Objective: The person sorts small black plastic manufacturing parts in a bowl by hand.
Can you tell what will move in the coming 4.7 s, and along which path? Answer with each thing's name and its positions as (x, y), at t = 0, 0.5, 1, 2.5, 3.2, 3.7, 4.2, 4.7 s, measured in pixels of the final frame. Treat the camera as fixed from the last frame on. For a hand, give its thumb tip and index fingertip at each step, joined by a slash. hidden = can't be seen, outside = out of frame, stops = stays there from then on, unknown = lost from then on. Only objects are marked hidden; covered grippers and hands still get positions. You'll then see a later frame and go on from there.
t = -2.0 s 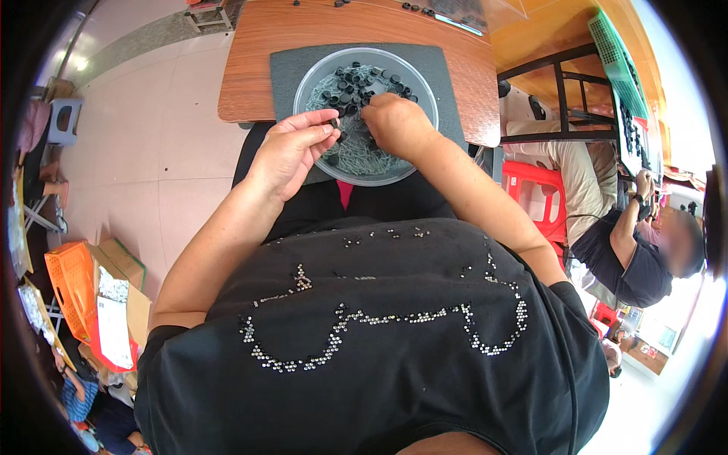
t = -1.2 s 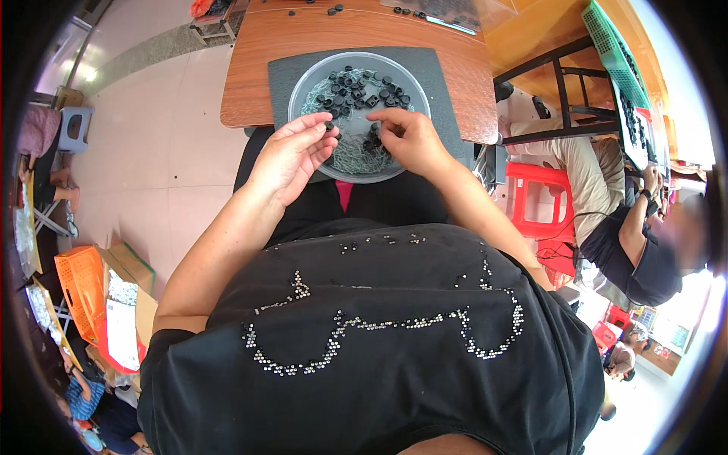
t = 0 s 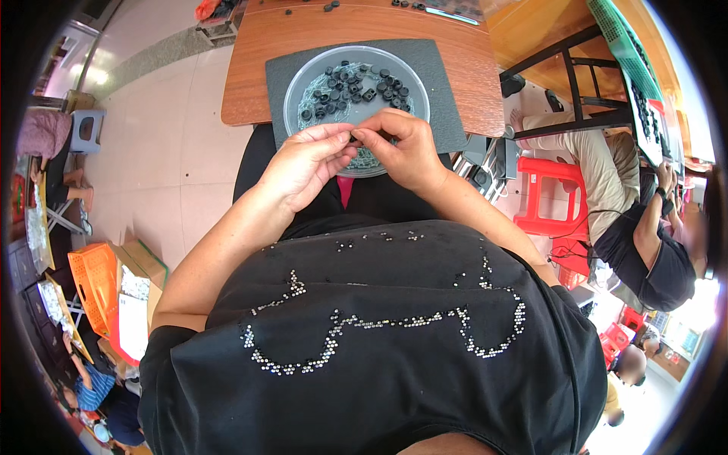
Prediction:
small black plastic insert: (353, 138) (348, 133) (363, 118) (376, 108) (376, 108) (374, 108) (370, 111) (366, 120)
left hand: (346, 129)/(356, 126) (343, 130)/(353, 122) (354, 126)/(361, 113) (350, 104)/(367, 100) (358, 104)/(374, 98) (359, 103)/(375, 96) (367, 119)/(376, 100) (368, 125)/(376, 128)
right hand: (362, 132)/(364, 129) (360, 137)/(357, 127) (370, 119)/(370, 110) (384, 115)/(387, 101) (380, 116)/(388, 104) (383, 116)/(387, 103) (380, 122)/(382, 107) (371, 125)/(365, 114)

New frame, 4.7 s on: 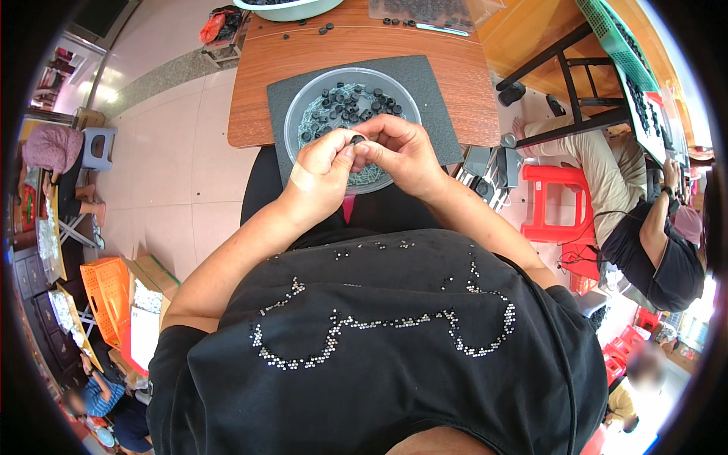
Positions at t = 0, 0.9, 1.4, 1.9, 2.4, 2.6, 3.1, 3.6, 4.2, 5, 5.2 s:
left hand: (360, 144)/(369, 146) (336, 152)/(345, 133) (339, 150)/(347, 144) (358, 130)/(365, 129) (331, 127)/(338, 122) (332, 126)/(336, 125) (333, 130)/(338, 127) (332, 130)/(340, 128) (345, 135)/(351, 134) (342, 132)/(354, 127) (344, 130)/(354, 121)
right hand: (363, 144)/(357, 134) (415, 37)/(414, 37) (387, 133)/(383, 128) (364, 139)/(365, 129) (380, 135)/(382, 134) (379, 133)/(380, 133) (381, 138)/(380, 136) (365, 134)/(367, 131) (362, 136)/(358, 134) (359, 135)/(358, 128) (360, 136)/(354, 125)

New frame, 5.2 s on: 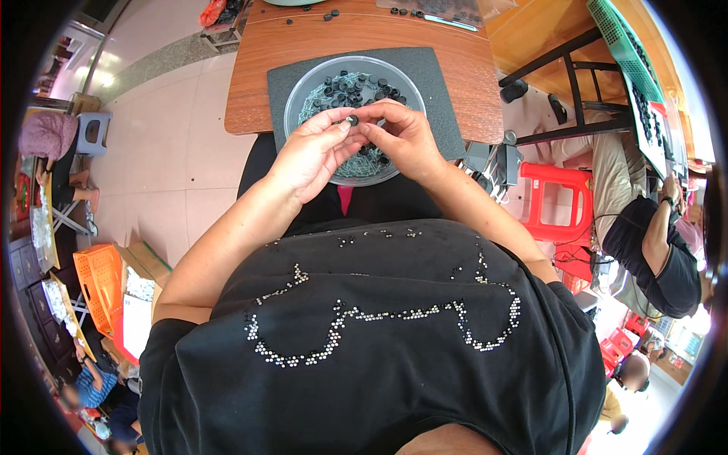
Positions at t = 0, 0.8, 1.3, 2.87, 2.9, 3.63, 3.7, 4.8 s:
round black plastic cap: hidden hidden (332, 123) (354, 122) stops
left hand: (349, 119)/(359, 110) (329, 108)/(329, 101) (336, 121)/(337, 116) (342, 114)/(357, 110) (342, 114)/(357, 109) (343, 112)/(359, 106) stops
right hand: (365, 126)/(360, 114) (387, 111)/(386, 110) (366, 134)/(362, 123) (372, 125)/(370, 112) stops

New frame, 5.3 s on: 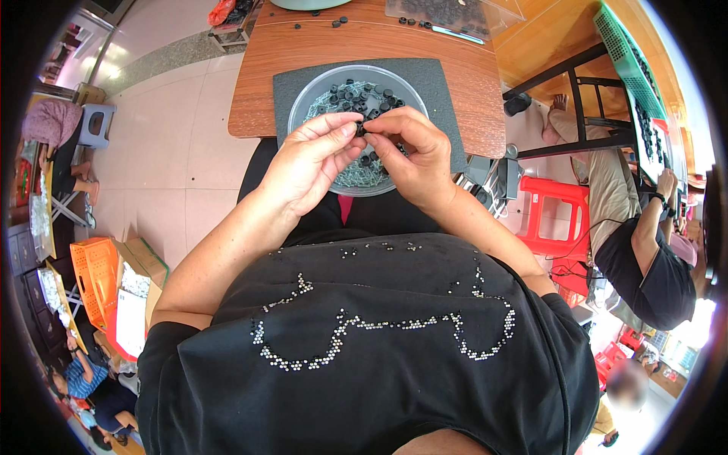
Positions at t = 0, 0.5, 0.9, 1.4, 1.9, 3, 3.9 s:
left hand: (350, 120)/(362, 114) (349, 119)/(365, 116) (358, 130)/(368, 116) (359, 139)/(365, 119) (357, 139)/(368, 121) (314, 136)/(320, 110) (370, 149)/(369, 139)
right hand: (373, 136)/(375, 123) (376, 137)/(380, 128) (376, 136)/(381, 127) (372, 138)/(374, 126) (367, 139)/(360, 127) (397, 100)/(398, 95) (384, 136)/(386, 130)

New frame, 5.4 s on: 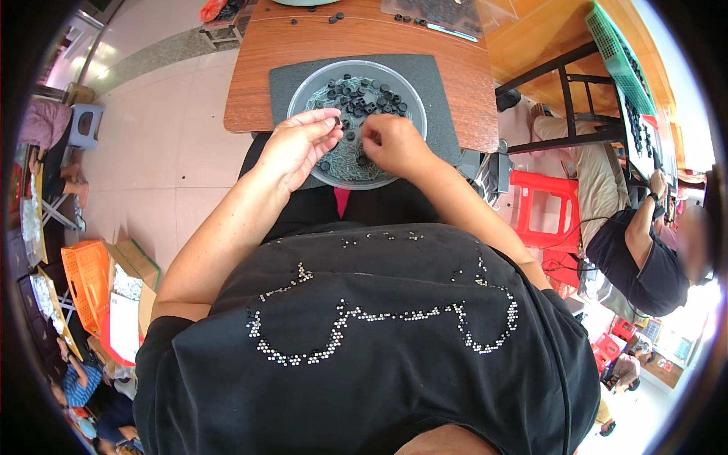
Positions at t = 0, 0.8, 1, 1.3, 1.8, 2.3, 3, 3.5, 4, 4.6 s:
small black plastic insert: (338, 122) (359, 129) (355, 131) (351, 129) (381, 105) (391, 102) (397, 96) (395, 97) (387, 105) (383, 110)
left hand: (335, 117)/(342, 111) (354, 123)/(365, 118) (352, 124)/(364, 120) (349, 122)/(361, 118) (355, 122)/(360, 115) (351, 131)/(351, 122) (364, 116)/(362, 108) (364, 112)/(357, 112) (365, 102)/(372, 92) (372, 111)/(379, 99)
right hand: (371, 138)/(371, 134) (371, 121)/(371, 120) (367, 128)/(367, 124) (365, 130)/(360, 119) (384, 109)/(384, 100) (398, 100)/(401, 98) (403, 99)/(404, 89) (402, 100)/(402, 93) (403, 102)/(398, 97) (386, 115)/(390, 105)

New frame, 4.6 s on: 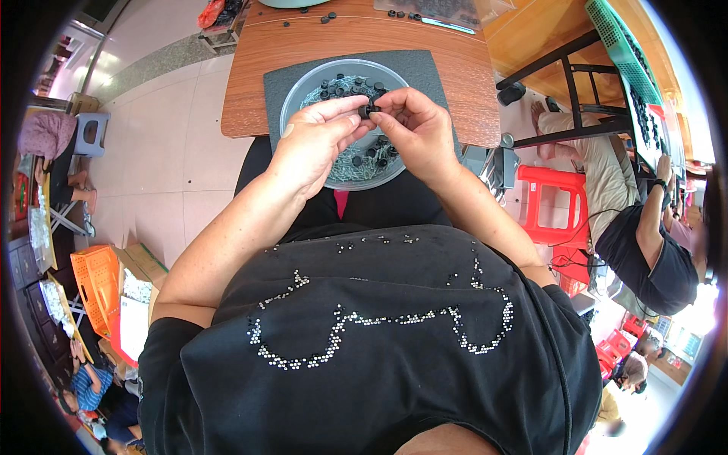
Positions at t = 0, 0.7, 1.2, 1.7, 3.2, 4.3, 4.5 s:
small black plastic insert: (374, 109) (375, 112) (373, 114) (374, 110) (375, 109) (366, 120) (363, 120)
left hand: (361, 111)/(370, 99) (351, 106)/(364, 92) (356, 109)/(370, 94) (355, 107)/(369, 93) (366, 107)/(375, 91) (360, 125)/(372, 109) (361, 126)/(374, 104)
right hand: (378, 115)/(381, 103) (380, 118)/(383, 104) (376, 123)/(381, 107) (381, 118)/(380, 101) (386, 117)/(386, 106) (370, 129)/(366, 114) (368, 126)/(365, 113)

